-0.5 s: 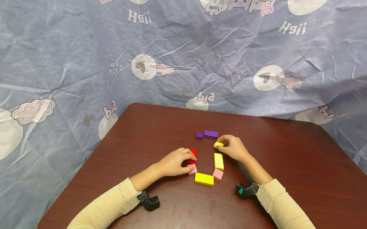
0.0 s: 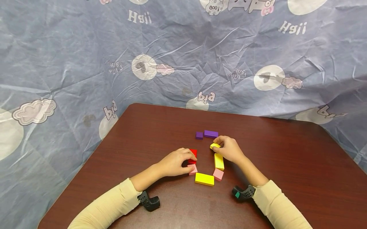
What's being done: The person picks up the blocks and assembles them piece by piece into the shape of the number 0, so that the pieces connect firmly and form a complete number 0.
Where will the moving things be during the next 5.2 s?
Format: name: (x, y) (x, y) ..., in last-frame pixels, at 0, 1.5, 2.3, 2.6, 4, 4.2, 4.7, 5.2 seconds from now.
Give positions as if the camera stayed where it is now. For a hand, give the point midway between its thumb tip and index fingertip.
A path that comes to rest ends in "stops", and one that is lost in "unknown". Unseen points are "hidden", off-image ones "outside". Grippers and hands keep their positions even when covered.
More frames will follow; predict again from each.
small purple cube: (200, 135) (200, 135) (200, 135) (200, 135) (200, 136) (199, 137) (197, 141) (196, 145)
left hand: (199, 165) (199, 165) (200, 165) (199, 165) (203, 136) (203, 137) (201, 141) (199, 145)
right hand: (218, 146) (220, 146) (221, 152) stops

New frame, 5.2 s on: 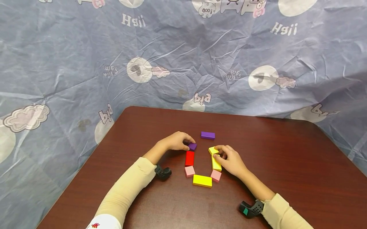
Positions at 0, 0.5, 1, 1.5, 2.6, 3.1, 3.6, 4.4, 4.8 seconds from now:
long purple block: (208, 135) (208, 135) (208, 135) (208, 135) (208, 135) (208, 135) (208, 135) (204, 139) (203, 142)
right hand: (218, 153) (218, 153) (218, 153) (218, 153) (216, 137) (211, 134) (211, 135) (208, 139) (206, 142)

